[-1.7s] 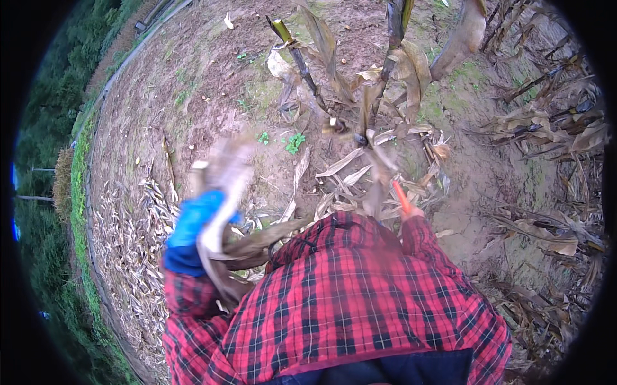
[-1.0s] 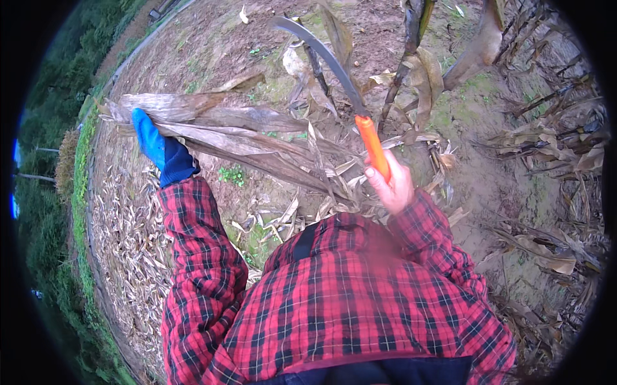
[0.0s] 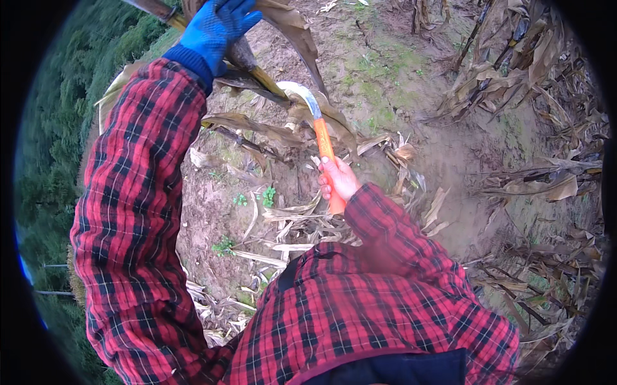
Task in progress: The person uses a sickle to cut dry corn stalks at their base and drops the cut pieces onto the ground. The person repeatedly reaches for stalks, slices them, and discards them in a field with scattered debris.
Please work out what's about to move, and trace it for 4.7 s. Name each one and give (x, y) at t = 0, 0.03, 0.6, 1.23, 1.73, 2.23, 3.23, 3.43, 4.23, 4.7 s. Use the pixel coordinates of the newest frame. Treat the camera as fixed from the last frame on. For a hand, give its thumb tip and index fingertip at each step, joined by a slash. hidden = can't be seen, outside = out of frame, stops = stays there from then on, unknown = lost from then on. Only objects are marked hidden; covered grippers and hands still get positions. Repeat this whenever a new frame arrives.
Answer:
sickle with orange handle: (319, 119) (316, 117) (283, 107) (426, 249) (297, 162) (269, 141) (283, 227) (280, 221) (410, 184) (259, 151)
long dry corn stalk: (207, 37) (207, 41) (200, 57) (182, 149) (258, 231) (238, 238) (252, 255) (258, 258) (147, 307) (265, 229)
left hand: (199, 24)/outside (210, 36)/(233, 8) (214, 39)/(207, 49) (210, 152)/(202, 136) (282, 243)/(272, 222) (271, 252)/(255, 237) (254, 250)/(268, 259) (263, 254)/(275, 264) (165, 285)/(172, 289) (275, 226)/(273, 217)
right hand: (321, 157)/(319, 167) (324, 155)/(322, 166) (286, 130)/(281, 143) (421, 295)/(411, 301) (297, 225)/(310, 215) (268, 183)/(279, 181) (307, 239)/(309, 231) (302, 228)/(307, 223) (406, 211)/(411, 205) (267, 201)/(269, 196)

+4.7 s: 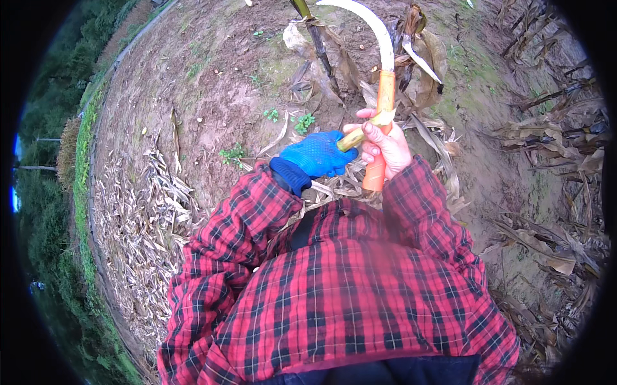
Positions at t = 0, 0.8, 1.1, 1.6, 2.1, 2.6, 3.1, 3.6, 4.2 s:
sickle with orange handle: (388, 71) (490, 139) (371, 166) (363, 191) (431, 202) (404, 119) (431, 141) (357, 161) (396, 191)
long dry corn stalk: (333, 154) (306, 168) (319, 185) (332, 203) (243, 122) (413, 146) (340, 168) (342, 164) (327, 208)
left hand: (352, 156)/(345, 145) (328, 174)/(319, 171) (337, 190)/(330, 181) (347, 215)/(344, 221) (272, 114)/(268, 108) (406, 170)/(385, 105) (341, 179)/(329, 145) (354, 170)/(344, 174) (322, 200)/(326, 198)
right hand: (369, 126)/(365, 121) (445, 160)/(446, 159) (385, 190)/(389, 185) (382, 187)/(385, 186) (430, 228)/(435, 224) (381, 155)/(381, 157) (421, 160)/(415, 168) (380, 182)/(388, 182) (415, 205)/(419, 205)

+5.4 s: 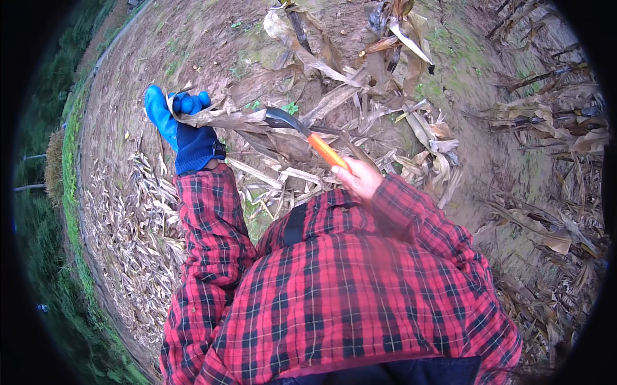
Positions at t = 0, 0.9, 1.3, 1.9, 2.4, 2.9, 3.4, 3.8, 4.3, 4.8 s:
sickle with orange handle: (310, 137) (432, 135) (414, 134) (397, 70) (467, 187) (398, 94) (323, 43) (337, 53) (467, 92) (399, 67)
short dark corn stalk with green tip: (301, 37) (301, 37) (301, 37) (301, 37) (301, 37) (301, 37) (283, 22) (259, 58) hidden hidden
short corn stalk piece with long leaf: (398, 19) (398, 19) (398, 19) (397, 36) (320, 107) hidden hidden hidden hidden hidden
left hand: (151, 95)/(172, 113) (346, 71)/(330, 41) (406, 14)/outside (394, 38)/(385, 23) (302, 129)/(287, 137) (321, 68)/(310, 53) (287, 7)/(281, 7) (251, 52)/(238, 54) (265, 122)/(256, 124) (361, 31)/(354, 8)
right hand: (333, 168)/(336, 173) (434, 168)/(436, 162) (415, 166)/(415, 162) (393, 86)/(388, 95) (464, 217)/(459, 224) (409, 135)/(406, 139) (334, 63)/(329, 73) (353, 74)/(351, 86) (463, 117)/(457, 129) (401, 101)/(413, 100)

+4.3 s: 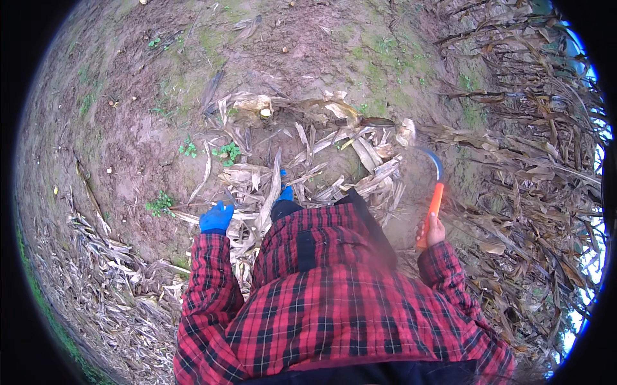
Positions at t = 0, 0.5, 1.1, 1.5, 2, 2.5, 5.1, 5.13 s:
sickle with orange handle: (440, 184) (380, 152) (418, 141) (391, 133) (347, 127) (414, 179) (320, 138) (319, 139)
brown corn stalk piece: (339, 108) (339, 108) (339, 108) (345, 113) (352, 119) (275, 168) hidden hidden
left hand: (234, 207)/(220, 202) (363, 141)/(358, 103) (302, 178)/(291, 173) (379, 140)/(369, 120) (341, 134)/(335, 129) (269, 197)/(248, 183) (322, 131)/(315, 124) (323, 130)/(316, 123)
right hand: (432, 210)/(425, 218) (382, 196)/(391, 192) (418, 170)/(415, 173) (397, 159)/(394, 167) (350, 148)/(355, 156) (414, 201)/(414, 208) (316, 155)/(315, 164) (316, 154)/(314, 162)

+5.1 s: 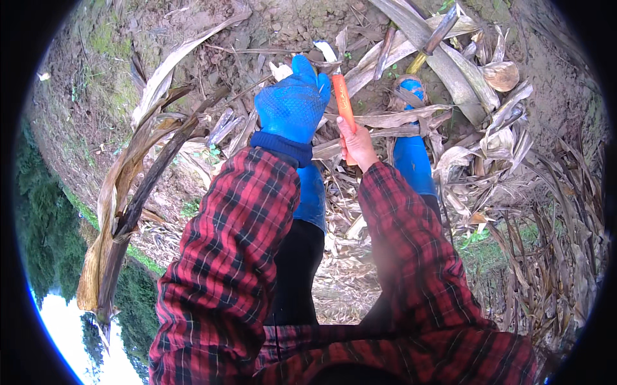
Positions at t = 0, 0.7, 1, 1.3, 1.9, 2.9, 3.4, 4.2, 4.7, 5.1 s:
sickle with orange handle: (337, 75) (361, 84) (396, 91) (341, 80) (327, 93) (329, 93) (349, 77) (324, 63) (332, 56) (327, 58)
short yellow-green corn stub: (283, 75) (302, 64) (309, 60) (316, 56) (313, 59) hidden hidden (305, 78) (308, 66) (310, 57)
left hand: (320, 79)/(298, 64) (341, 76)/(295, 47) (326, 76)/(315, 67) (306, 71)/(306, 62) (311, 79)/(310, 69) (319, 69)/(309, 61) (308, 72)/(308, 60) (321, 66)/(315, 66) (313, 78)/(317, 69) (319, 68)/(305, 74)
right hand: (338, 118)/(341, 133) (369, 115)/(372, 133) (392, 142)/(388, 159) (333, 119)/(330, 139) (318, 137)/(314, 153) (322, 138)/(317, 148) (357, 123)/(356, 128) (309, 117)/(306, 124) (321, 103)/(319, 116) (314, 114)/(312, 124)

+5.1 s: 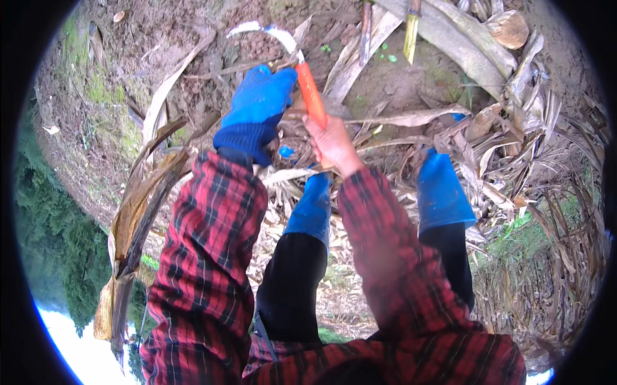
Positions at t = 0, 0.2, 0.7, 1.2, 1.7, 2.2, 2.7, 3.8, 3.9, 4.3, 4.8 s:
sickle with orange handle: (302, 64) (319, 112) (330, 111) (317, 115) (386, 180) (165, 247) (333, 370) (192, 186) (245, 209) (257, 133) (242, 125)
short yellow-green corn stub: (278, 67) (288, 80) (271, 112) (264, 90) hidden hidden hidden hidden hidden hidden hidden
dark corn stump with brown husk: (133, 226) (133, 226) (133, 226) (133, 226) (133, 226) (163, 227) (194, 237) hidden hidden hidden hidden
small dark corn stub: hidden hidden hidden hidden hidden hidden (160, 211) (183, 192) (196, 195) hidden hidden
left hand: (288, 77)/(280, 87) (293, 111)/(271, 81) (246, 111)/(235, 87) (277, 108)/(262, 112) (251, 288)/(222, 262) (136, 315)/(126, 322) (179, 299)/(182, 299) (192, 198)/(190, 200) (205, 213)/(206, 215) (209, 213)/(198, 205) (208, 147)/(202, 152)
right hand: (303, 127)/(304, 137) (317, 169)/(318, 180) (336, 166)/(340, 165) (321, 180)/(324, 185) (398, 255)/(399, 251) (219, 287)/(236, 294) outside (231, 231)/(246, 244) (300, 291)/(310, 291) (309, 215)/(325, 220) (267, 163)/(278, 172)

